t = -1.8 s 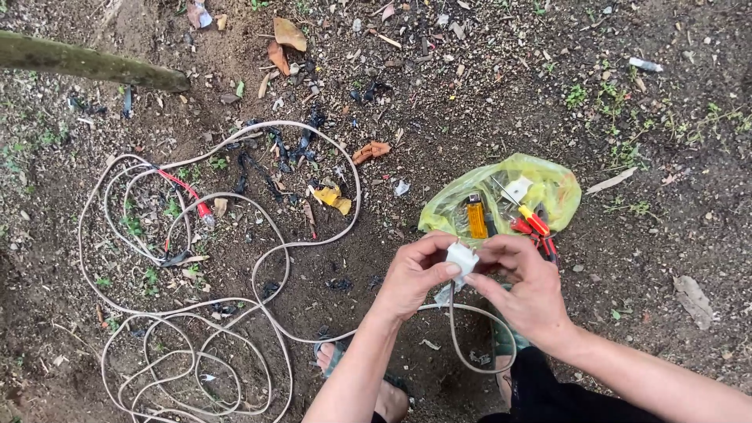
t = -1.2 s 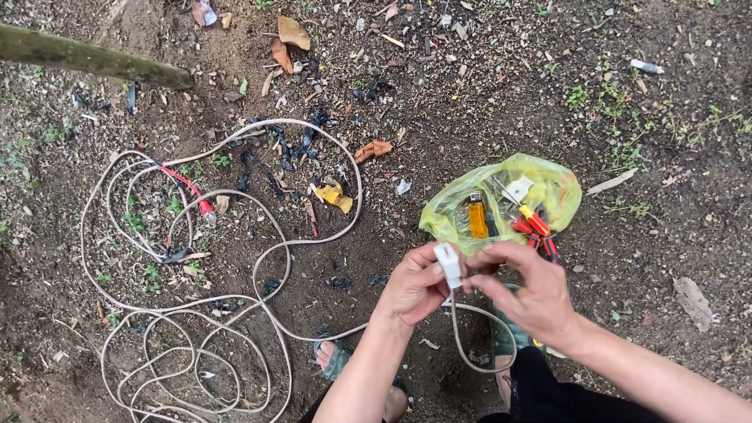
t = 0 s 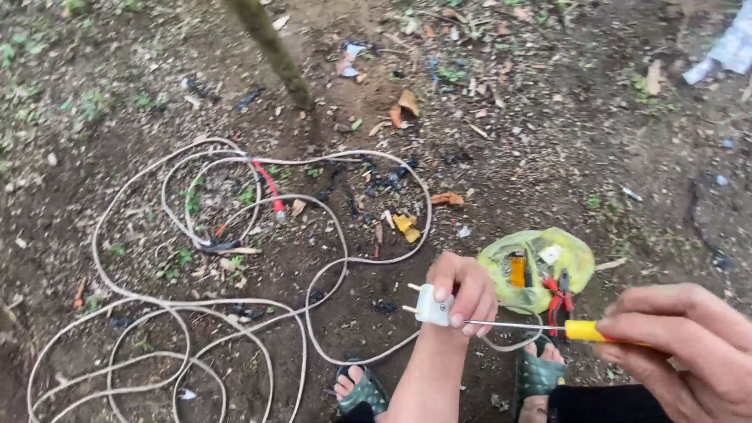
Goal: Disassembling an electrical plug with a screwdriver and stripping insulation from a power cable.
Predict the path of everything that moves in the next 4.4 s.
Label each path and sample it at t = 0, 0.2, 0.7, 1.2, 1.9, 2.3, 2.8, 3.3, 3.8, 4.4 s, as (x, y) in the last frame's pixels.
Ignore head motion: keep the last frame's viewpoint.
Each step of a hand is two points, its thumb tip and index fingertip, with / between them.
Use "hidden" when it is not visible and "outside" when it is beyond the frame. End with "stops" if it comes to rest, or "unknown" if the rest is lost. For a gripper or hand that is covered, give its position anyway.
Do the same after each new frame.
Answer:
white electrical plug: (434, 305) (427, 311) (430, 313) (444, 312) (446, 307) (441, 315) (443, 313) (446, 312) (447, 306) (456, 290)
yellow and red screwdriver: (576, 330) (560, 330) (539, 326) (552, 316) (552, 321) (555, 327) (555, 331) (556, 332) (541, 356) (529, 379)
left hand: (445, 300)/(439, 300) (442, 309)/(433, 308) (445, 311)/(440, 313) (456, 307)/(454, 311) (455, 303)/(457, 307) (450, 309)/(452, 317) (446, 304)/(456, 314) (447, 305)/(458, 314) (451, 298)/(458, 306) (442, 284)/(470, 288)
right hand: (602, 347)/(598, 321) (591, 347)/(588, 323) (569, 342)/(572, 322) (577, 330)/(583, 311) (575, 351)/(578, 326) (579, 358)/(588, 330) (578, 358)/(586, 327) (577, 361)/(586, 330) outside/(555, 403) outside/(536, 410)

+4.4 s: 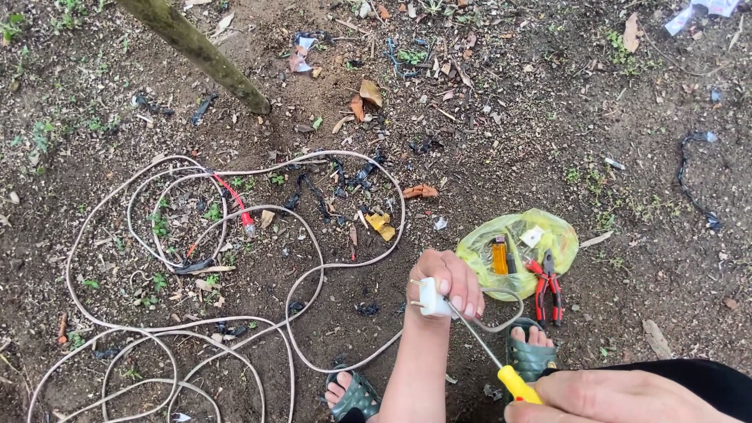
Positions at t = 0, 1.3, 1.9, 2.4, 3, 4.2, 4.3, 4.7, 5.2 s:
white electrical plug: (432, 298) (423, 314) (430, 309) (427, 301) stops
yellow and red screwdriver: (511, 378) (523, 292) (531, 294) (529, 288) (529, 289) (531, 290) stops
left hand: (418, 294)/(446, 295) (432, 309)/(437, 313) (435, 308)/(447, 310) (422, 297)/(441, 302) (434, 304)/(444, 303) (435, 301)/(445, 304) (439, 303)/(447, 305) (439, 300)/(445, 305) (444, 299)/(448, 303)
right hand: outside/(521, 409) (544, 313)/(538, 278) (557, 300)/(543, 287) (565, 295)/(532, 276) (553, 297)/(540, 276) (541, 312)/(532, 268) (566, 295)/(546, 280) (563, 307)/(543, 280) (567, 298)/(560, 282)

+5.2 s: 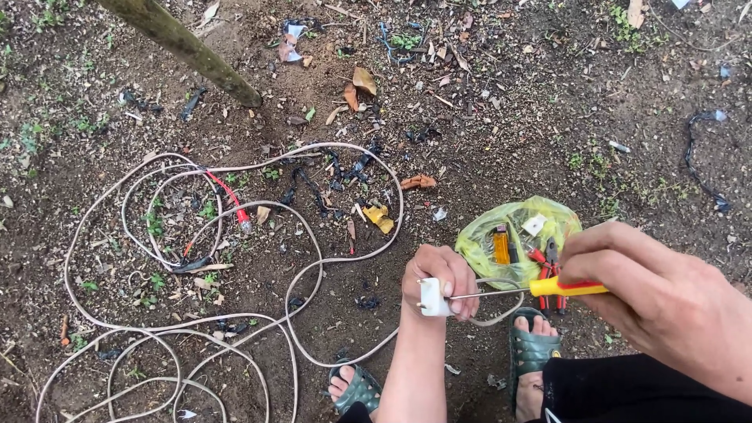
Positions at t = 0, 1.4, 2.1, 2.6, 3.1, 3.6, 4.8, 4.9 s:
white electrical plug: (432, 297) (435, 284) (429, 282) (424, 282) (422, 285) (425, 285) (435, 245) (433, 247)
yellow and red screwdriver: (539, 287) (542, 277) (535, 273) (530, 270) (528, 276) (532, 278) (488, 266) (488, 266)
left hand: (445, 294)/(449, 299) (440, 281)/(453, 278) (435, 280)/(445, 277) (430, 276)/(440, 276) (425, 279)/(439, 279) (419, 281)/(444, 281) (428, 251)/(451, 246) (426, 241)/(453, 250)
right hand: (573, 292)/(565, 275) (570, 288)/(558, 262) (554, 288)/(556, 240) (539, 290)/(541, 251) (542, 301)/(544, 255) (540, 296)/(549, 257) (525, 318)/(497, 269) (518, 313)/(495, 271)

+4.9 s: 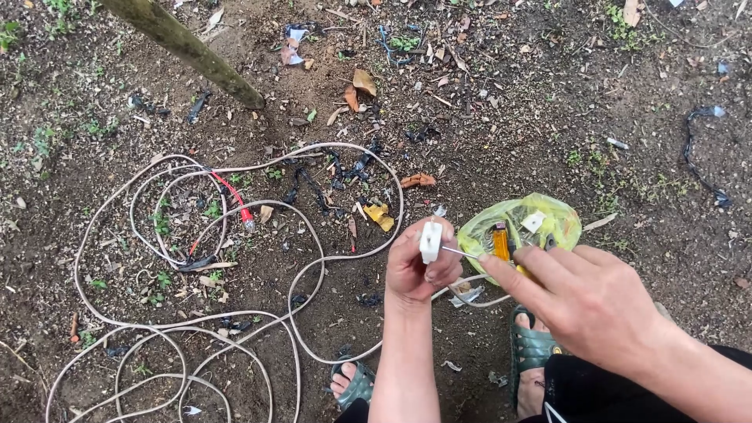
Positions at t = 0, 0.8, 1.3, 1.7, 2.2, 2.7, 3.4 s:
white electrical plug: (430, 241) (430, 241) (426, 270) (370, 251) (412, 231) (436, 196) (446, 199)
yellow and red screwdriver: (484, 260) (467, 256) (478, 299) (535, 296) (522, 292) (539, 241) (535, 238)
left hand: (423, 235)/(450, 244) (419, 233)/(457, 241) (418, 263)/(453, 272) (358, 225)/(371, 248) (407, 226)/(430, 222) (446, 211)/(431, 178) (457, 214)/(446, 186)
right hand: (514, 306)/(491, 264) (536, 284)/(481, 259) (498, 316)/(461, 293) (515, 308)/(484, 279) (506, 308)/(481, 278) (534, 252)/(517, 230) (534, 248)/(517, 226)

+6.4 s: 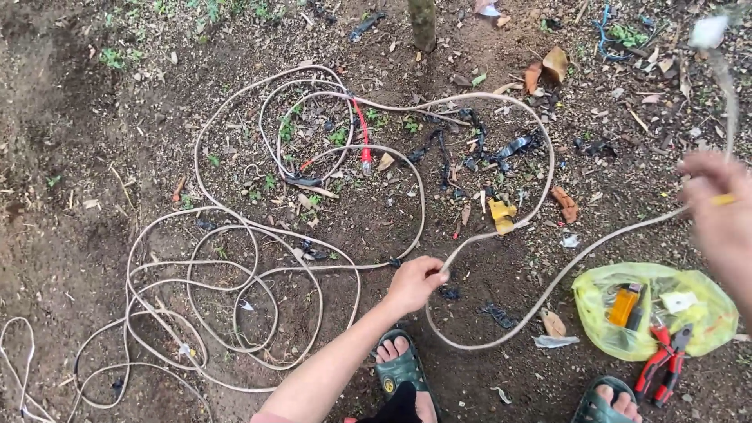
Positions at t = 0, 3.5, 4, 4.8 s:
long beige power cable: (394, 263) (401, 296) (392, 303) (418, 290)
left hand: (448, 275)/(448, 279) (582, 378)/(609, 351) (471, 324)/(475, 326) (615, 291)/(636, 252)

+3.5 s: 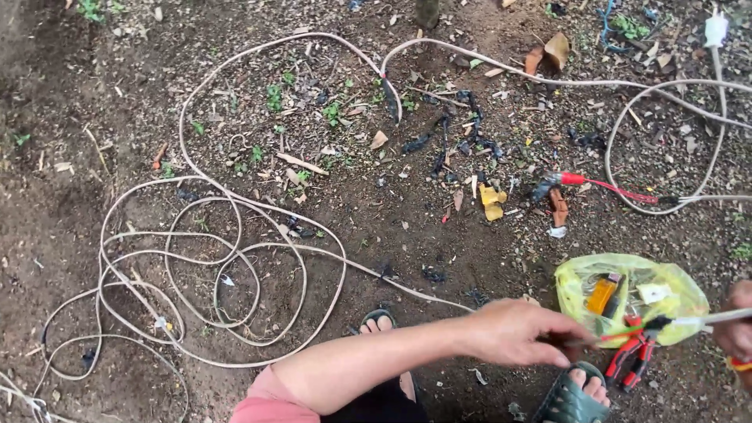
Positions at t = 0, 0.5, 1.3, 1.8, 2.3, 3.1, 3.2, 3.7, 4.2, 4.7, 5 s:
yellow and red screwdriver: (739, 363) (744, 344) outside outside outside (728, 397) (706, 391) (719, 356) (703, 319) (722, 350) (710, 355)
long beige power cable: (388, 280) (377, 286) (409, 270) (456, 280) (483, 292) (495, 291) (486, 292) (461, 296) (460, 294) (467, 291) (470, 292)
left hand: (564, 362)/(590, 338) (456, 309)/(460, 311) (603, 278)/(626, 241) (688, 316)/(680, 296) (665, 302)/(665, 292) (678, 336)/(685, 335) (672, 335)/(676, 336) (663, 339)/(657, 343) (656, 333)/(652, 334) (666, 320)/(662, 316) (672, 327)/(693, 322)
right hand: (749, 293)/(735, 310) (614, 404)/(615, 397) outside/(734, 235) outside (710, 297)/(684, 296) (741, 359)/(710, 325) (721, 359)/(694, 325) (670, 340)/(671, 347) (659, 320)/(659, 331) (667, 349)/(647, 312) (658, 349)/(655, 325)

